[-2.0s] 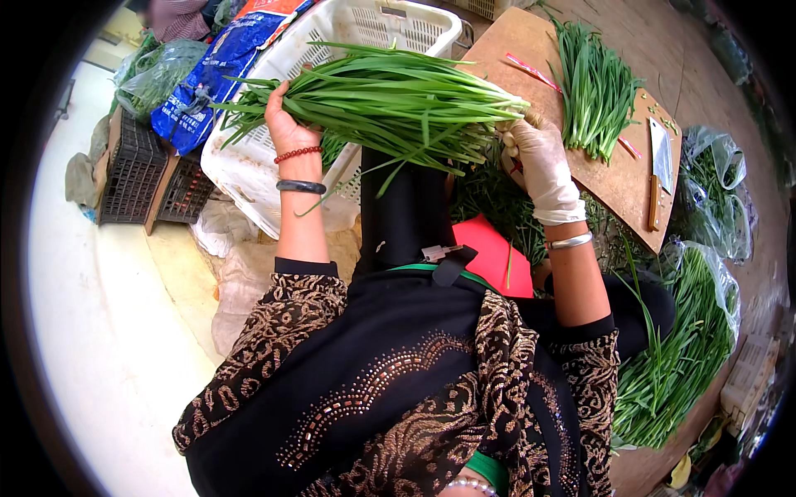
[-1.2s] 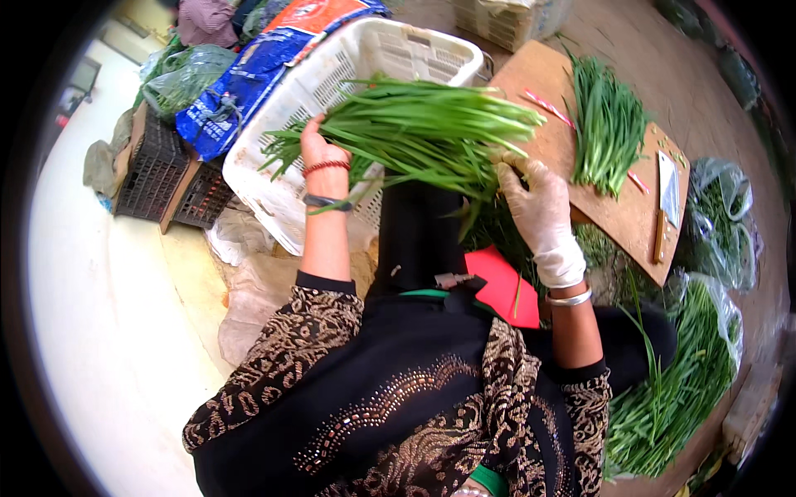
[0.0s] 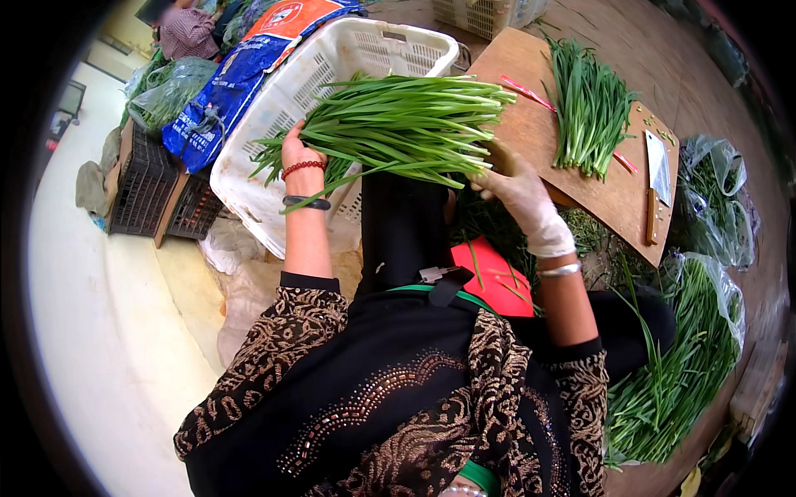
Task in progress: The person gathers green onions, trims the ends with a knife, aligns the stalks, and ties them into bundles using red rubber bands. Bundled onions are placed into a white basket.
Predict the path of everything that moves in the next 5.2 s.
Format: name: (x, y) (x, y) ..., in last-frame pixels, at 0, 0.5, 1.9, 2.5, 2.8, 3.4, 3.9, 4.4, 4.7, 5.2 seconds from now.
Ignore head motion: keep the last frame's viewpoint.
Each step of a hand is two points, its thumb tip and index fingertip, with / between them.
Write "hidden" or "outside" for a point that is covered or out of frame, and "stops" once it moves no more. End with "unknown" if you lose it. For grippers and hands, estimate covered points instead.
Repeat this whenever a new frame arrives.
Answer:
bunch of green onions: (388, 123) (391, 125) (389, 129) (386, 129) (386, 138) (382, 153) (379, 157) (375, 155) (379, 161) (381, 161)
left hand: (300, 119)/(311, 112) (302, 121)/(312, 114) (303, 125)/(314, 117) (299, 114)/(309, 110) (298, 117)/(313, 112) (299, 105)/(302, 107) (294, 103)/(295, 112) (287, 101)/(292, 100) (294, 105)/(297, 104) (289, 106)/(293, 110)
right hand: (472, 170)/(472, 141) (489, 156)/(474, 139) (514, 178)/(508, 173) (474, 128)/(472, 127) (539, 194)/(535, 199) (484, 170)/(479, 165) (530, 195)/(527, 200) (435, 154)/(441, 144) (503, 179)/(494, 178) (522, 191)/(529, 170)

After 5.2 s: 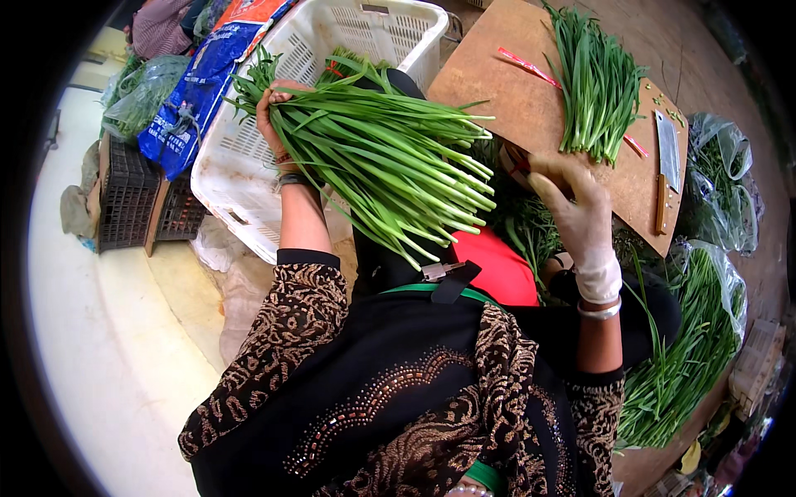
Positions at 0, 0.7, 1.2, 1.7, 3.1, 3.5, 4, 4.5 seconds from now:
bunch of green onions: (371, 147) (451, 70) (378, 109) (396, 102) (394, 114) (393, 116) (404, 122) (402, 124)
left hand: (265, 95)/(269, 99) outside (288, 57)/(293, 61) (286, 72)/(293, 74) (294, 91)/(300, 88) (292, 93)/(299, 88) (297, 93)/(305, 87) (295, 94)/(298, 89)
right hand: (531, 185)/(538, 160) (442, 113)/(433, 79) (541, 51)/(533, 46) (416, 197)/(411, 186) (507, 167)/(513, 136) (462, 171)/(470, 156) (544, 270)/(549, 266) (505, 187)/(506, 181)

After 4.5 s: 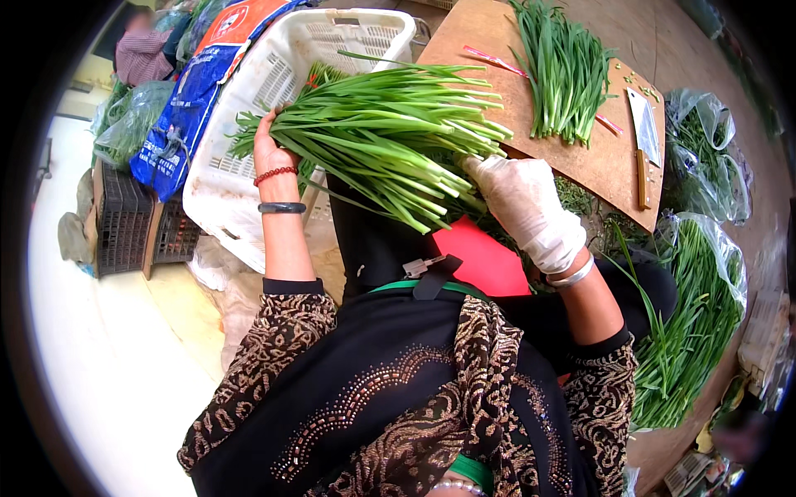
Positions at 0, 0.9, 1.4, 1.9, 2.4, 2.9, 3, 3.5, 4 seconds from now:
bunch of green onions: (376, 130) (374, 130) (375, 128) (373, 126) (374, 128) (371, 129) (371, 130) (360, 140) (448, 62)
left hand: (272, 112)/(275, 107) (274, 114)/(284, 107) (275, 116)/(287, 109) (273, 114)/(284, 107) (275, 115)/(286, 107) (275, 114)/(287, 107) (273, 115)/(280, 108) (257, 91)/(262, 89) outside
right hand: (474, 176)/(475, 170) (445, 157)/(439, 138) (455, 161)/(447, 147) (467, 145)/(455, 134) (480, 167)/(469, 170) (531, 248)/(544, 250) (526, 229)/(538, 234) (401, 103)/(419, 46) (411, 109)/(420, 77)

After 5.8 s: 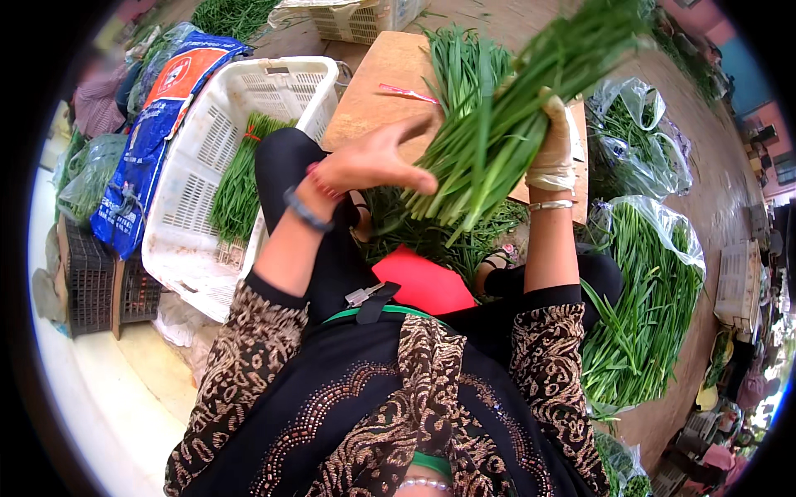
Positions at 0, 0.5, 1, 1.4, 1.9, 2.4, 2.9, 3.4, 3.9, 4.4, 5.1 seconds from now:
bunch of green onions: (522, 114) (393, 60) (350, 61) (371, 59) (301, 79) (386, 59) (488, 63) (438, 82) (456, 71) (504, 71) (482, 86)
left hand: (428, 190)/(428, 121) (400, 125)/(401, 89) (366, 74)/(366, 55) (391, 89)/(384, 59) (295, 65)/(318, 43) (387, 44)/(398, 43) (455, 35)/(466, 46) (416, 60)/(474, 74) (463, 49)/(482, 55) (513, 53)/(506, 60) (483, 66)/(484, 69)
right hand: (554, 97)/(524, 81) (382, 90)/(377, 56) (342, 32)/(349, 9) (374, 51)/(370, 35) outside (376, 141)/(418, 79) (480, 110)/(465, 99) (455, 145)/(436, 137) (498, 114)/(509, 104) (491, 100)/(509, 94) (448, 126)/(511, 97)

